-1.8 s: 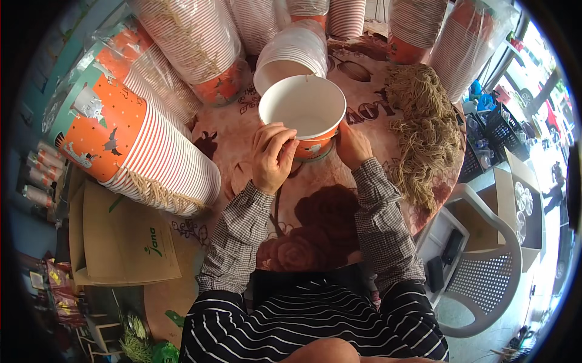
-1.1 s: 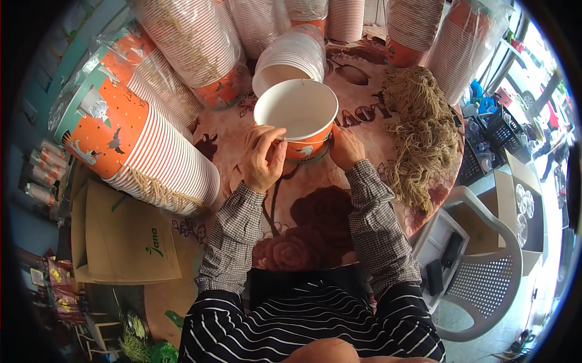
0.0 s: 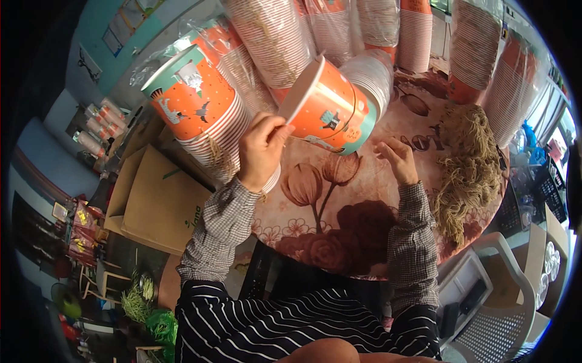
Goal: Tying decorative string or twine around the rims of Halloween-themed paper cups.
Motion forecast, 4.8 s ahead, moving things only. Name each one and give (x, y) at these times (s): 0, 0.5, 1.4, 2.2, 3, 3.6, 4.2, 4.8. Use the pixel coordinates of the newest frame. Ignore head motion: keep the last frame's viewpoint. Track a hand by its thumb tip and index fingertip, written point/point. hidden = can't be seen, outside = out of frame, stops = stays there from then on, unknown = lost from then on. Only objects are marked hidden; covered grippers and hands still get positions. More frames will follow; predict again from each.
orange Halloween paper cup: (329, 107) (161, 58) (184, 89) (187, 85) (190, 90) stops
orange Halloween paper cup: (349, 95) (349, 95) (349, 95) (349, 95) (349, 95) (349, 95) (356, 105) (360, 107)
left hand: (292, 126)/(285, 124) (140, 109)/(146, 105) (173, 131)/(181, 134) (150, 89)/(145, 74) (156, 68)/(159, 72) (317, 147)/(318, 122) (330, 94)/(324, 90) (331, 104)/(324, 105)
right hand: (381, 145)/(375, 140) (364, 155)/(362, 148) (358, 161)/(357, 155) (360, 162)/(358, 157) (357, 164)/(357, 159) (363, 162)/(363, 159) stops

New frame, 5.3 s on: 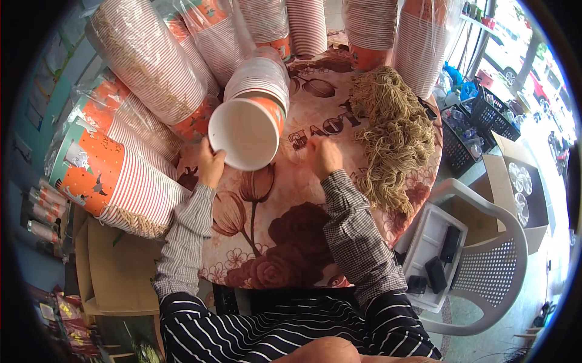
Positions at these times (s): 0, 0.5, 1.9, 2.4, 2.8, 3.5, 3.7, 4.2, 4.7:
orange Halloween paper cup: (247, 132) (234, 162) (183, 157) stops
strand of jute twine: hidden hidden (287, 170) (288, 164) (294, 165) (273, 173) (272, 176) stops
left hand: (222, 148)/(217, 137) (223, 192)/(221, 188) (285, 177)/(291, 168) (271, 180)/(279, 180) (268, 182)/(276, 184) (246, 165)/(257, 179) (252, 167)/(263, 184) (265, 176)/(263, 178) (265, 179)/(265, 178)
right hand: (312, 143)/(314, 145) (349, 145)/(356, 139) (284, 161)/(281, 153) (296, 154)/(295, 149) (307, 147)/(306, 138) (276, 176)/(277, 175) stops

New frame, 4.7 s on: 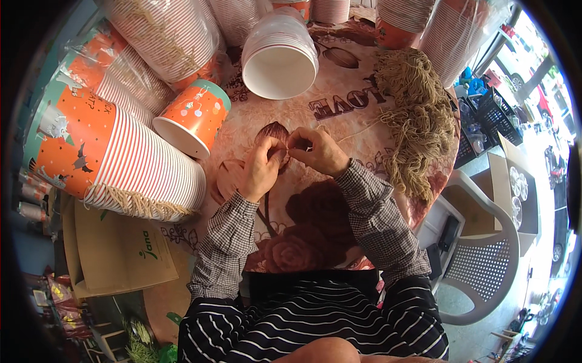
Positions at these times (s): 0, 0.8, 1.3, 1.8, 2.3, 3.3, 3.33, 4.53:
orange Halloween paper cup: (193, 118) (193, 118) (193, 118) (206, 118) (255, 112) (272, 101) (271, 101) (263, 103)
strand of jute twine: (290, 149) (289, 145) (296, 143) (304, 134) (299, 136) (295, 135) (294, 135) (290, 145)
left hand: (282, 149)/(281, 148) (277, 148)/(278, 142) (268, 137)/(266, 131) (240, 132)/(233, 124) (273, 163)/(271, 146) (275, 139)/(273, 125) (276, 138)/(273, 124) (279, 145)/(277, 160)
right hand: (294, 151)/(293, 146) (295, 150)/(295, 143) (295, 145)/(296, 145) (303, 131)/(303, 133) (302, 133)/(299, 135) (298, 135)/(296, 135) (298, 135)/(296, 135) (291, 148)/(289, 148)

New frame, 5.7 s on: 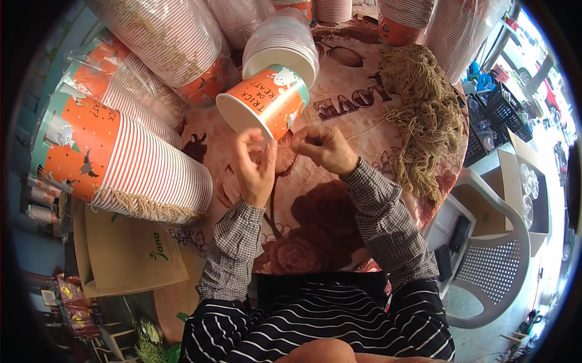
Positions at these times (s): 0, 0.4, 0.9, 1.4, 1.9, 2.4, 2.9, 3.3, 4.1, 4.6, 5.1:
orange Halloween paper cup: (264, 103) (285, 103) (259, 105) (268, 99) (261, 103) (257, 107) (257, 108) (256, 109) (249, 113) (238, 121) (226, 120)
strand of jute twine: (296, 145) (336, 103) (298, 136) (302, 125) (294, 132) (292, 137) (291, 138) (288, 140) (288, 141) (310, 137) (292, 137)
left hand: (275, 140)/(262, 130) (284, 148)/(290, 137) (264, 137)/(267, 124) (278, 145)/(277, 140) (283, 143)/(278, 142) (283, 146)/(277, 146) (285, 146)/(279, 146) (287, 146)/(281, 144) (278, 142)/(278, 138) (290, 150)/(290, 146) (283, 144)/(282, 139)
right hand: (295, 147)/(294, 145) (341, 103)/(339, 105) (301, 137)/(301, 137) (304, 128)/(304, 127) (298, 133)/(298, 133) (294, 138)/(296, 138) (294, 138)/(296, 136) (292, 140)/(294, 137) (291, 144)/(288, 133) (286, 157)/(279, 139) (301, 141)/(302, 135)

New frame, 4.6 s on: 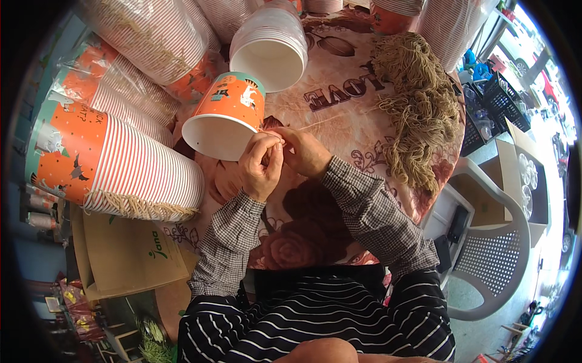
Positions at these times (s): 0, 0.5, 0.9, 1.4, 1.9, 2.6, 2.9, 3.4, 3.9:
strand of jute twine: (300, 129) (282, 130) (280, 133) (280, 132) (282, 130) (287, 130) (286, 131) (294, 132) (286, 132)
left hand: (279, 142)/(279, 139) (273, 136)/(272, 132) (280, 142)/(280, 139) (280, 145)/(280, 137) (272, 134)/(273, 125) (273, 132)/(274, 132) (276, 133)/(276, 128) (277, 133)/(278, 131) (273, 130)/(276, 130)
right hand: (276, 150)/(269, 131) (291, 133)/(292, 127) (287, 131)/(286, 135) (285, 133)/(283, 135) (288, 129)/(287, 134) (298, 126)/(300, 123) (292, 138)/(294, 133) (296, 122)/(298, 119) (292, 135)/(293, 131)

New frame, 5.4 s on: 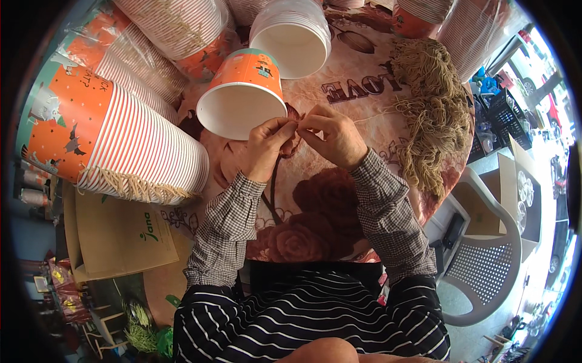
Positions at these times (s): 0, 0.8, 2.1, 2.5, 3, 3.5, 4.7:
right hand: (306, 134)/(305, 128) (304, 127)/(304, 121) (305, 122)/(303, 119) (303, 126)/(303, 128) (309, 128)/(308, 127) (308, 132)/(308, 132) (314, 128)/(316, 128)

